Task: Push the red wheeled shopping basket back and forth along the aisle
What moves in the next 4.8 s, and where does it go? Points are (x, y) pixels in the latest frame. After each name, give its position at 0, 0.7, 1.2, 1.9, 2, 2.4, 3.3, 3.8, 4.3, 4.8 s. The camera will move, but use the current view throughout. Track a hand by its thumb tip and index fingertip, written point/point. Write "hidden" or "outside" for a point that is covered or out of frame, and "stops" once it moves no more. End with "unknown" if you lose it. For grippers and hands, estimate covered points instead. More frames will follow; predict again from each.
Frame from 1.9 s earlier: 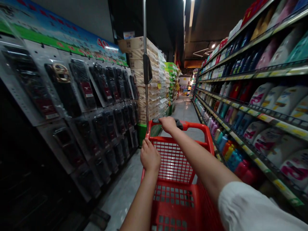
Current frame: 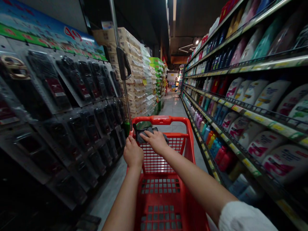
red wheeled shopping basket: (163, 176) (164, 176) (164, 175) (163, 177) (163, 179) (165, 181) (163, 182) (163, 182) (164, 183) (165, 194)
dark grey cleaning cloth: (148, 134) (178, 130) (187, 139) (186, 144) (184, 138) (165, 135) (170, 136) (148, 136) (132, 135) (132, 167)
left hand: (134, 145)/(130, 136) (136, 143)/(130, 135) (137, 142)/(130, 135) (137, 143)/(131, 135) (138, 142)/(131, 135) (137, 143)/(132, 136) (133, 149)/(132, 137) (133, 146)/(132, 138) (118, 145)/(129, 139) (108, 146)/(130, 141)
right hand: (149, 139)/(142, 135) (182, 131)/(179, 132) (193, 144)/(185, 143) (196, 148)/(186, 146) (190, 140)/(180, 138) (159, 136)/(156, 134) (165, 136)/(162, 135) (139, 138)/(132, 131) (133, 135)/(128, 134) (133, 169)/(125, 167)

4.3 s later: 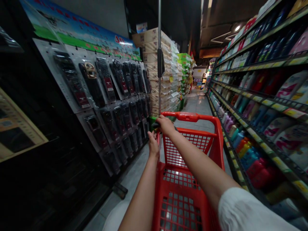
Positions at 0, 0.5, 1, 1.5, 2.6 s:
red wheeled shopping basket: (185, 173) (185, 183) (184, 177) (182, 171) (185, 169)
dark grey cleaning cloth: (159, 125) (158, 152) (160, 180) (199, 142) (174, 134)
left hand: (148, 132)/(156, 129) (140, 131)/(156, 131) (153, 131)/(157, 129) (160, 140)/(155, 130) (159, 140)/(156, 132)
right hand: (159, 125)/(156, 124) (159, 154)/(152, 151) (161, 180)/(154, 174) (201, 138)/(210, 136) (171, 140)/(171, 131)

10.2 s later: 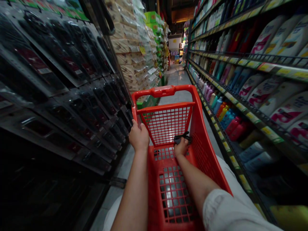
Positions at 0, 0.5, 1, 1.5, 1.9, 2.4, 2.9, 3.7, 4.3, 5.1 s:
dark grey cleaning cloth: (182, 139) (165, 145) (161, 150) (163, 155) (169, 156) (181, 148) (172, 150) (158, 154) (184, 146) (178, 163)
left hand: (141, 125)/(133, 119) (141, 125)/(133, 120) (140, 126)/(132, 120) (139, 126)/(130, 120) (138, 127)/(130, 120) (139, 126)/(131, 120) (139, 126)/(131, 120) (138, 131)/(131, 119) (141, 131)/(134, 117) (136, 132)/(128, 119)
right hand: (180, 144)/(181, 139) (164, 153)/(163, 150) (157, 156)/(151, 152) (161, 167)/(157, 165) (170, 158)/(164, 150) (178, 155)/(175, 150) unknown

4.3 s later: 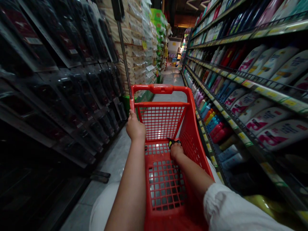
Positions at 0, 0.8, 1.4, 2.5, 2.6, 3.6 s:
red wheeled shopping basket: (165, 151) (163, 153) (163, 153) (165, 156) (165, 158) (165, 151)
dark grey cleaning cloth: (174, 144) (167, 159) (145, 188) (131, 124) (130, 140) (141, 227)
left hand: (137, 123)/(131, 110) (132, 124)/(125, 111) (130, 122)/(125, 111) (129, 114)/(130, 119) (128, 113)/(129, 122) (135, 134)/(129, 118)
right hand: (173, 149)/(173, 146) (166, 165)/(163, 162) (140, 185)/(136, 185) (130, 135)/(125, 129) (130, 148)/(124, 142) outside

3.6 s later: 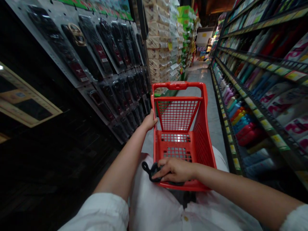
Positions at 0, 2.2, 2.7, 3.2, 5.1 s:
red wheeled shopping basket: (179, 137) (176, 131) (176, 132) (175, 132) (173, 131)
dark grey cleaning cloth: (157, 172) (159, 161) (157, 154) (156, 149) (169, 149)
left hand: (157, 120)/(154, 108) (156, 111)/(154, 105) (156, 112)/(155, 106) (156, 111)/(154, 106) (154, 118)/(148, 112)
right hand: (160, 176)/(151, 175) (154, 165)/(152, 159) unknown

